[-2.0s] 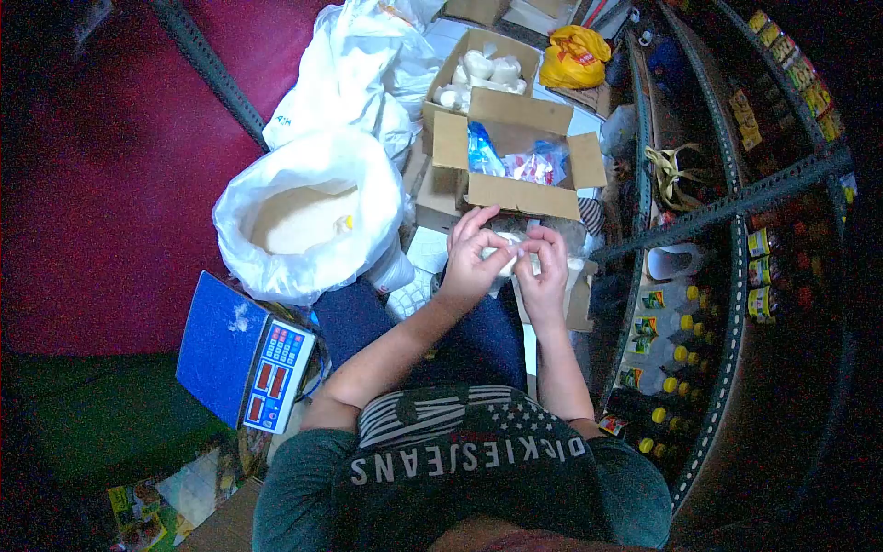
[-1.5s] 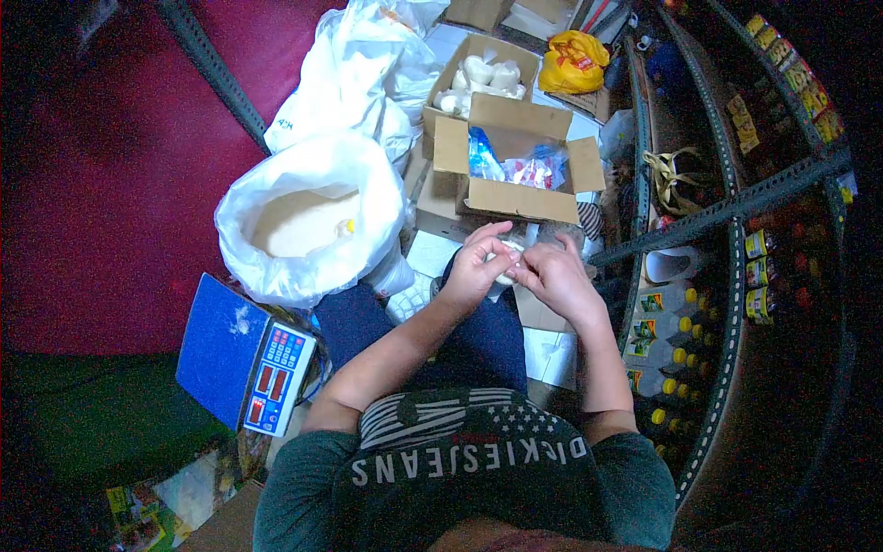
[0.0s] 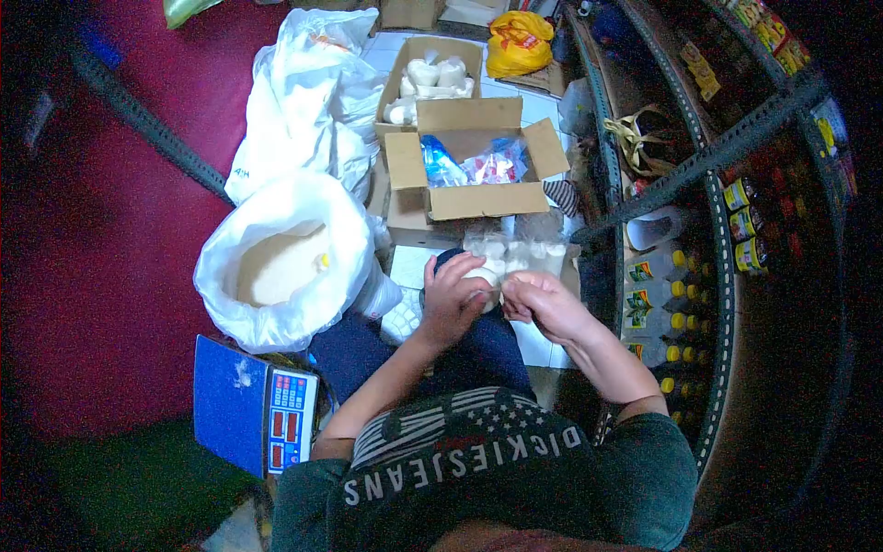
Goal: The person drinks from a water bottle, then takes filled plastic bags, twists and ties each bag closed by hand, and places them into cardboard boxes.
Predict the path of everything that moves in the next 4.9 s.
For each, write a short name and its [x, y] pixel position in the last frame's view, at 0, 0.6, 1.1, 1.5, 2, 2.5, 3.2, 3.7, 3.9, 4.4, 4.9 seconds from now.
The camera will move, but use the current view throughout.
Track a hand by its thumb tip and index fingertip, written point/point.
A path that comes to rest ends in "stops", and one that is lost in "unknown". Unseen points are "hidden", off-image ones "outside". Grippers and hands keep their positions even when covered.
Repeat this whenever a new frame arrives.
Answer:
small clear plastic bag of white granules: [484, 287] [458, 234] [413, 82] [452, 75] [466, 106] [447, 97] hidden hidden hidden hidden hidden
small clear plastic bag of white granules: hidden hidden hidden hidden hidden hidden [497, 293] [474, 282] [492, 297] [505, 279] [453, 347]
left hand: [484, 293]/[481, 288] [405, 269]/[395, 237] [355, 304]/[349, 281] [350, 304]/[348, 287] [350, 303]/[347, 290] [349, 303]/[348, 287] [359, 308]/[346, 285] [359, 309]/[351, 285] [360, 313]/[352, 291] [407, 316]/[399, 285] [470, 372]/[451, 302]
right hand: [503, 283]/[517, 306] [447, 249]/[459, 219] [423, 72]/[412, 78] [446, 69]/[455, 74] [464, 95]/[468, 107] [476, 62]/[483, 58] [527, 295]/[530, 288] [476, 284]/[479, 279] [499, 295]/[494, 294] [525, 283]/[521, 276] [455, 334]/[447, 322]

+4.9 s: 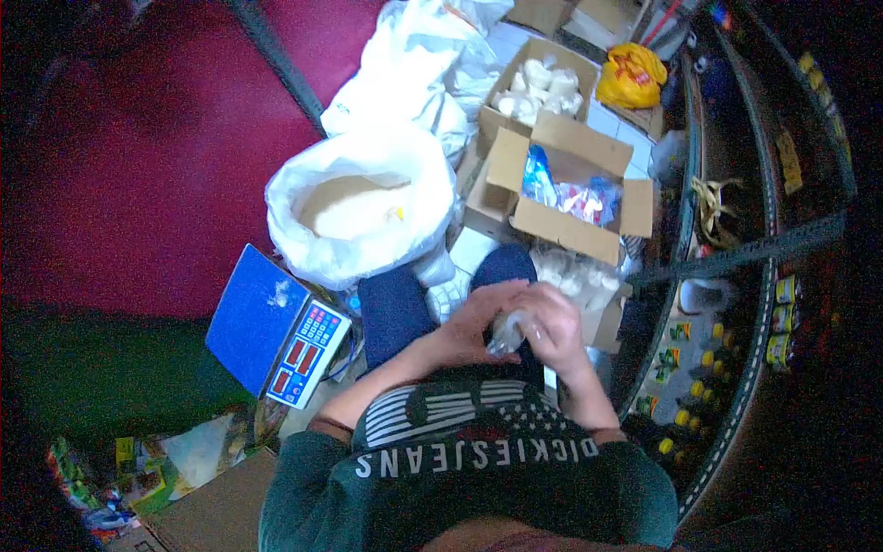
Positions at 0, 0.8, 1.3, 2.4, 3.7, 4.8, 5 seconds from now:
small clear plastic bag of white granules: [506, 333] [474, 316] [479, 387] [331, 420] [384, 355] [366, 379] [364, 376]
left hand: [514, 361]/[522, 290] [484, 314]/[482, 278] [484, 393]/[493, 374] [258, 406]/[294, 395] [374, 350]/[381, 341] [367, 365]/[373, 351] [360, 369]/[370, 355]
right hand: [521, 318]/[517, 305] [480, 301]/[471, 290] [480, 398]/[475, 385] [464, 307]/[432, 308] [388, 369]/[383, 302] [349, 332]/[356, 327] [359, 327]/[357, 322]

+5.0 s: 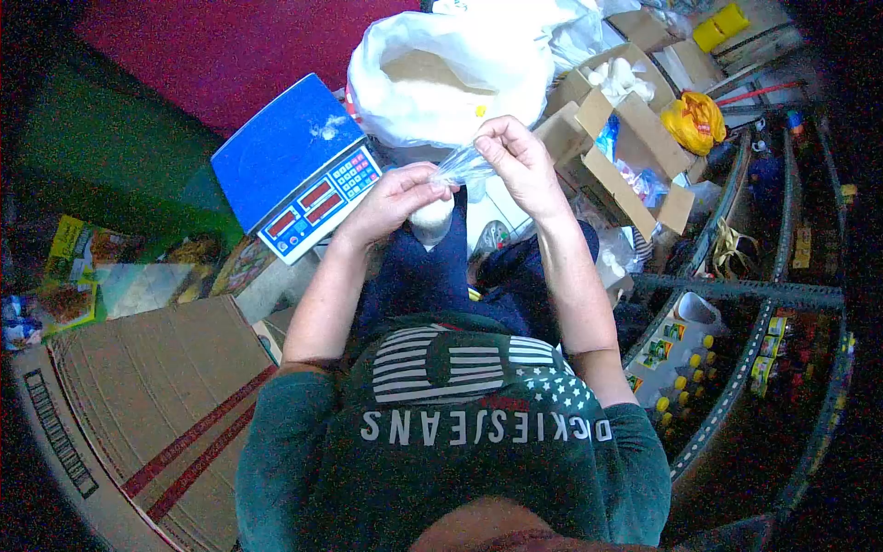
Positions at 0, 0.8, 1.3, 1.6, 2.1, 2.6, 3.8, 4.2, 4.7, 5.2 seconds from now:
small clear plastic bag of white granules: [433, 213] [445, 205] [455, 203] [447, 193] [463, 200] [457, 190] [469, 143] [445, 171] [475, 206] [461, 184]
left hand: [445, 195]/[455, 189] [449, 183]/[453, 190] [470, 188]/[475, 176] [443, 176]/[453, 179] [481, 179]/[481, 161] [457, 171]/[464, 177] [396, 79]/[418, 83] [425, 133]/[436, 141] [481, 210]/[483, 201] [463, 187]/[462, 176]
right hand: [481, 142]/[477, 139] [506, 143]/[498, 135] [488, 144]/[481, 146] [494, 140]/[487, 144] [468, 140]/[459, 142] [520, 133]/[507, 129] [556, 167]/[490, 153] [462, 223]/[471, 178] [490, 233]/[486, 238] [538, 214]/[532, 202]

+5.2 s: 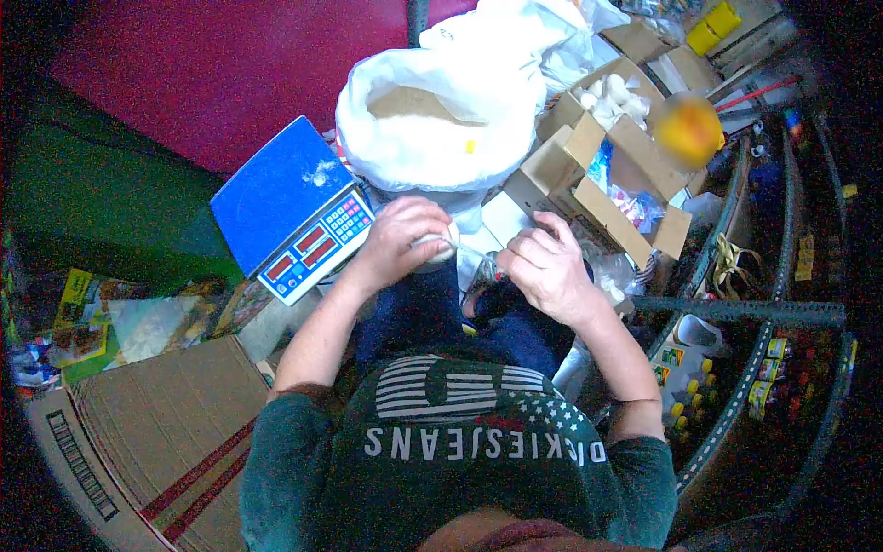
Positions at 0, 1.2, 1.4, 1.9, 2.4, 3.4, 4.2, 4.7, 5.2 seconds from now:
small clear plastic bag of white granules: [439, 244] [437, 246] [439, 234] [449, 224] stops
left hand: [442, 244]/[441, 232] [437, 231]/[437, 224] [436, 227]/[436, 220] [437, 214]/[444, 214] [438, 209]/[442, 207] [446, 237]/[446, 237] [449, 222]/[450, 222] [455, 230]/[455, 231] [449, 226]/[450, 214]
right hand: [514, 272]/[507, 262] [456, 233]/[453, 235] [456, 234]/[452, 231] [448, 235]/[455, 224] [445, 232]/[450, 224] [450, 234]/[459, 233] [464, 228]/[466, 222] [458, 245]/[466, 241] [460, 222]/[460, 247]

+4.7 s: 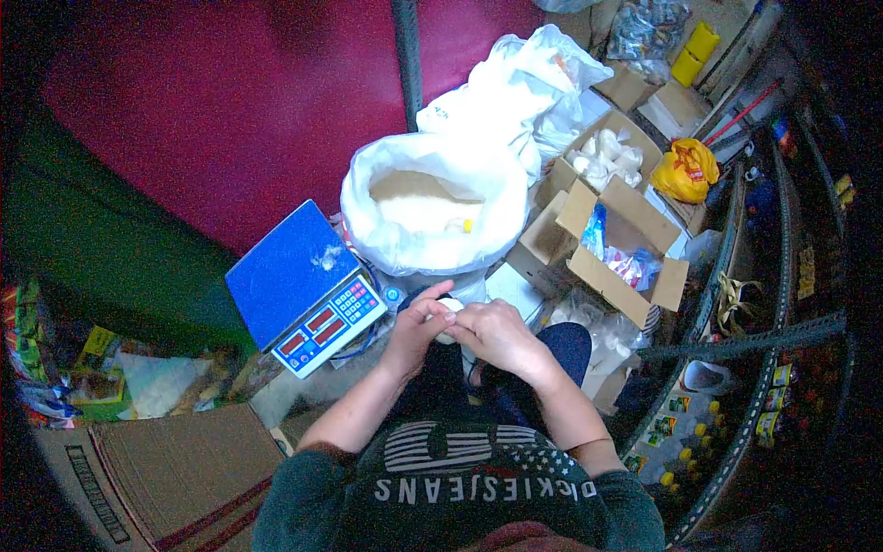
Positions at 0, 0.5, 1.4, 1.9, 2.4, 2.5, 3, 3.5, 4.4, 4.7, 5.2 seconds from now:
small clear plastic bag of white granules: [448, 315] [447, 312] [467, 322] [520, 294] [580, 158] [577, 161] [591, 170] hidden hidden hidden hidden
left hand: [450, 317]/[449, 317] [445, 311]/[446, 301] [455, 335]/[455, 328] [506, 242]/[508, 224] [482, 313]/[489, 305] [480, 310]/[487, 303] [481, 306]/[487, 301] [485, 317]/[490, 313] [486, 316]/[491, 310] unknown
right hand: [450, 333]/[459, 327] [451, 312]/[453, 333] [471, 328]/[469, 346] [527, 307]/[524, 276] [594, 150]/[581, 150] [593, 153]/[580, 153] [611, 163]/[617, 173] [589, 234]/[600, 217] [530, 223]/[533, 214] [543, 207]/[550, 196] [575, 213]/[582, 210]

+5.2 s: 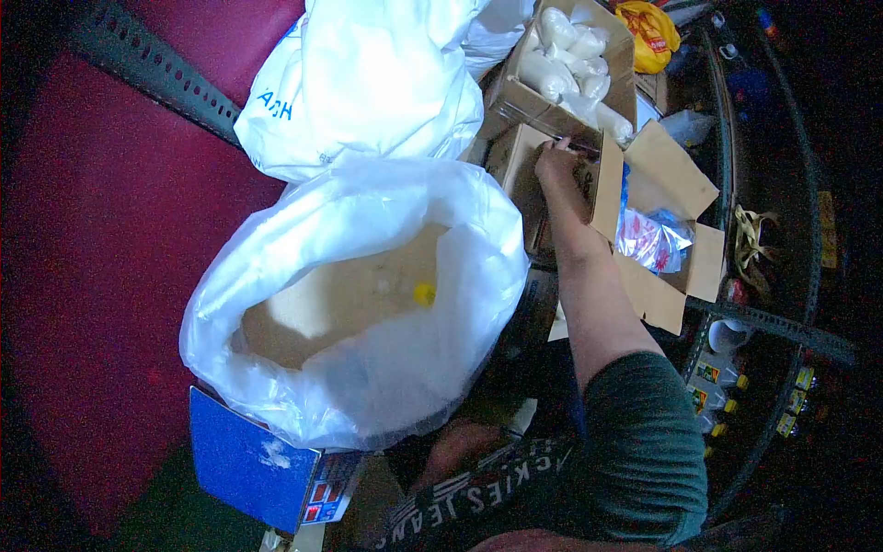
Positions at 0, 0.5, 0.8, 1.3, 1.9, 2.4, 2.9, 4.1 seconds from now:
small clear plastic bag of white granules: hidden [542, 163] [508, 85] [574, 116] hidden hidden hidden hidden
small clear plastic bag of white granules: hidden hidden hidden hidden [607, 298] [607, 298] [598, 296] [612, 421]
right hand: [547, 150]/[552, 140] [523, 134]/[518, 117] [529, 82]/[539, 49] [600, 101]/[610, 116] [607, 377]/[606, 344] [618, 330]/[625, 324] [616, 323]/[613, 323] [691, 518]/[696, 510]

